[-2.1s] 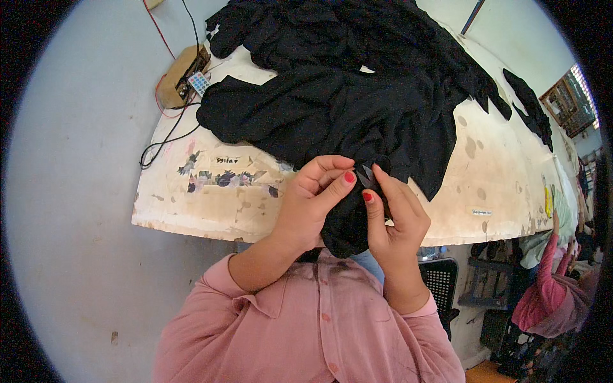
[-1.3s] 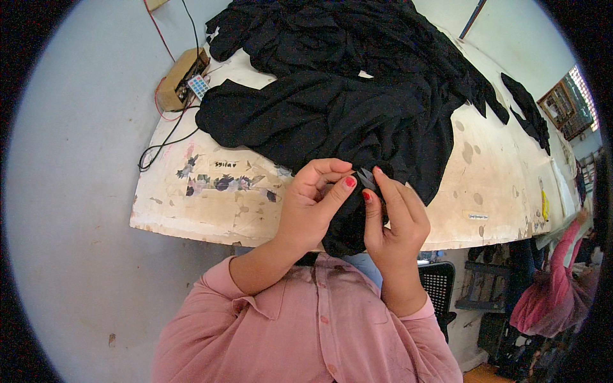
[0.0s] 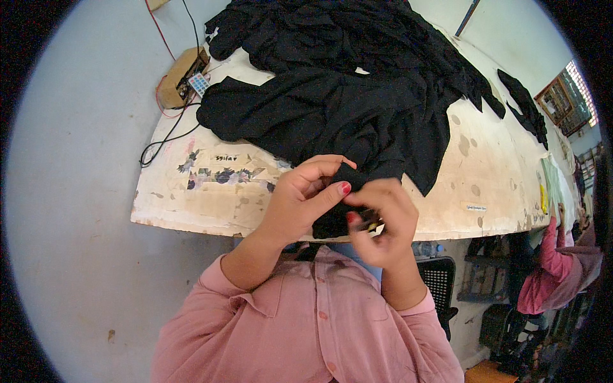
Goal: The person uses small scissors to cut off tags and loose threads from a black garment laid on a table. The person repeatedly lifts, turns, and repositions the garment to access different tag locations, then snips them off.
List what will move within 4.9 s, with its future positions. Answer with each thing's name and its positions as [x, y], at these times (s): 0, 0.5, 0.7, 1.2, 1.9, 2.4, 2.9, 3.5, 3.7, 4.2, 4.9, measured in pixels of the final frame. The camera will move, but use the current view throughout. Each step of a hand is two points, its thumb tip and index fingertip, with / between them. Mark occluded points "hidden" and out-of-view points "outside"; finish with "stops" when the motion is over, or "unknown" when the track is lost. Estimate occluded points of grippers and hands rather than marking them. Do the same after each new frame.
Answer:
small thread snips: [371, 222] [405, 163] [388, 185] [370, 188] [400, 189] [367, 192] [369, 191] [367, 200] [367, 201] [365, 206] [389, 170]
left hand: [345, 189]/[349, 172] [342, 203]/[348, 183] [340, 203]/[352, 181] [331, 204]/[351, 178] [327, 209]/[350, 190] [326, 205]/[348, 185] [324, 205]/[346, 186] [324, 206]/[343, 196] [323, 207]/[342, 198] [338, 192]/[349, 180] [345, 175]/[337, 169]
right hand: [349, 217]/[353, 194] [396, 165]/[395, 152] [381, 194]/[385, 164] [370, 196]/[370, 169] [372, 179]/[376, 166] [366, 202]/[368, 176] [369, 201]/[369, 179] [369, 207]/[362, 189] [369, 208]/[362, 194] [331, 214]/[365, 186] [388, 171]/[388, 150]

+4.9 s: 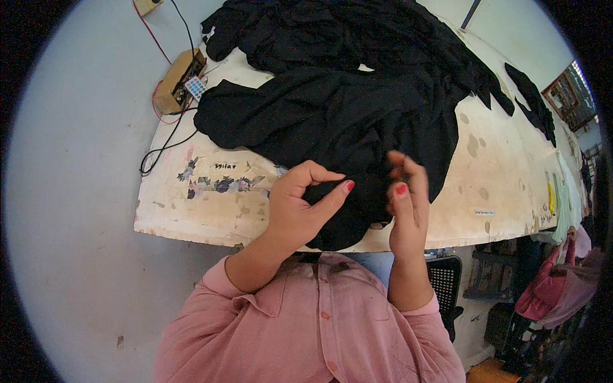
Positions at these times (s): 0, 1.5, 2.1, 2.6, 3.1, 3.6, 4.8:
small thread snips: [394, 182] [390, 192] [381, 207] [365, 214] [421, 201] [440, 188] [398, 209]
left hand: [347, 187]/[339, 181] [347, 187]/[342, 182] [337, 170]/[346, 177] [347, 183]/[337, 165] [334, 178]/[343, 171] [341, 197]/[322, 184] [346, 192]/[342, 164]
right hand: [392, 184]/[392, 159] [368, 189]/[373, 174] [360, 198]/[377, 173] [364, 207]/[363, 182] [392, 196]/[400, 192] [421, 177]/[422, 157] [362, 198]/[372, 177]

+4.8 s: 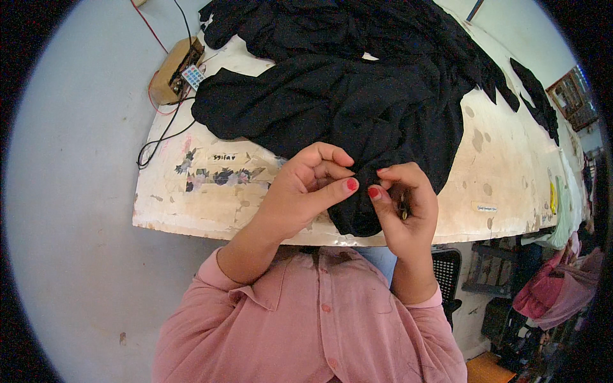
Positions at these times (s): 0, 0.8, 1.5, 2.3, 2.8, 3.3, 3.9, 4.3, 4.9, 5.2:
small thread snips: [403, 206] [393, 203] [384, 200] [381, 198] [391, 208] [397, 190] [397, 191] [380, 196] [385, 201] [380, 201]
left hand: [351, 187]/[347, 158] [354, 187]/[337, 170] [352, 195]/[340, 181] [354, 200]/[343, 180] [355, 196]/[352, 164] [357, 196]/[356, 180] [354, 183]/[344, 180] [353, 187]/[346, 185] [354, 196]/[351, 196] [353, 201]/[353, 200]
right hand: [366, 193]/[378, 172] [443, 288]/[425, 277] [386, 210]/[380, 184] [383, 208]/[378, 182] [366, 201]/[375, 189] [385, 187]/[374, 179] [386, 208]/[402, 171] [377, 208]/[382, 181] [385, 212]/[390, 188] [383, 213]/[387, 191]

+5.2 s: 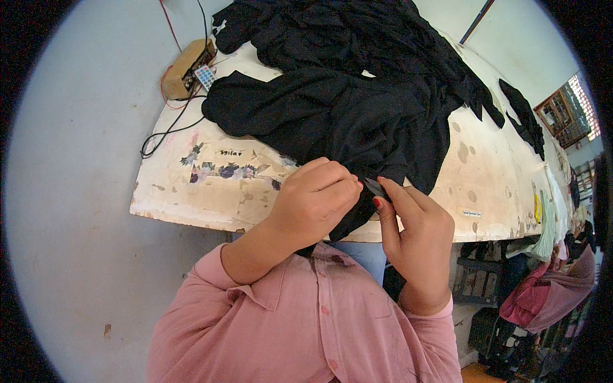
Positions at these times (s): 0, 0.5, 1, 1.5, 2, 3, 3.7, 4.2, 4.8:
small thread snips: [379, 191] [402, 187] [400, 187] [400, 183] [397, 176] [400, 176] [421, 170] [392, 174] [428, 174]
left hand: [355, 193]/[355, 190] [355, 183]/[350, 177] [355, 174]/[358, 168] [356, 161]/[358, 164] [346, 148]/[346, 138] [357, 181]/[354, 151] [357, 174]/[352, 143] [354, 162]/[349, 145] [339, 161]/[347, 153]
right hand: [382, 201]/[385, 182] [383, 196]/[392, 173] [371, 180]/[380, 166] [371, 177]/[383, 162] [368, 174]/[367, 174] [381, 164]/[387, 156] [386, 164]/[398, 149] [374, 169]/[378, 159] [398, 161]/[400, 157]

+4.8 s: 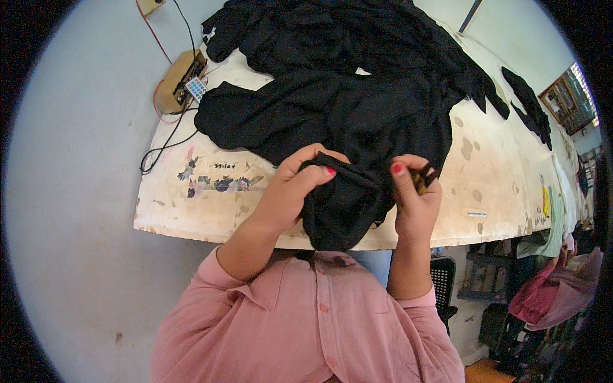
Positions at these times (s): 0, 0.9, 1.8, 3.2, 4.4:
small thread snips: [424, 180] [413, 188] [421, 174] [397, 181] [438, 154]
left hand: [328, 172]/[337, 163] [327, 181]/[330, 153] [350, 189]/[351, 175] [348, 170]/[331, 177] [314, 156]/[326, 169]
right hand: [391, 168]/[394, 163] [391, 181]/[385, 177] [394, 162]/[394, 160] [374, 174]/[384, 150] [429, 146]/[408, 128]

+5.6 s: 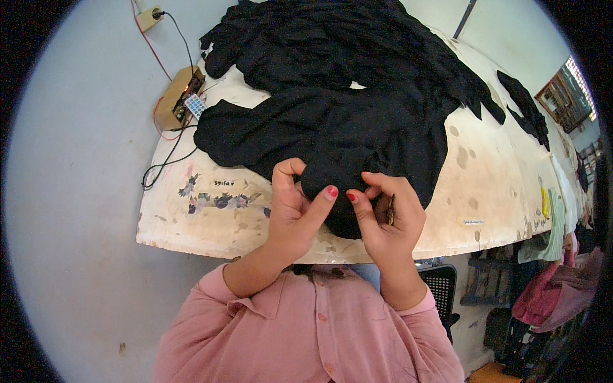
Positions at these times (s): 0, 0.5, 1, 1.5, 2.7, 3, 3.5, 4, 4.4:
small thread snips: [391, 212] [410, 200] [383, 194] [368, 225] [400, 197] [383, 194] [383, 188] [382, 186] [357, 183]
left hand: [328, 189]/[308, 162] [328, 185]/[322, 161] [344, 204]/[344, 194] [280, 139]/[307, 122] [315, 178]/[336, 159] [333, 181]/[332, 169] [328, 177]/[328, 167] [343, 179]/[341, 166] [336, 173]/[339, 171]
right hand: [351, 196]/[366, 176] [373, 186]/[393, 175] [354, 182]/[355, 173] [371, 180]/[348, 199] [367, 179]/[379, 166] [352, 183]/[362, 171] [348, 177]/[353, 170] [351, 179]/[357, 161] [354, 193]/[359, 161]

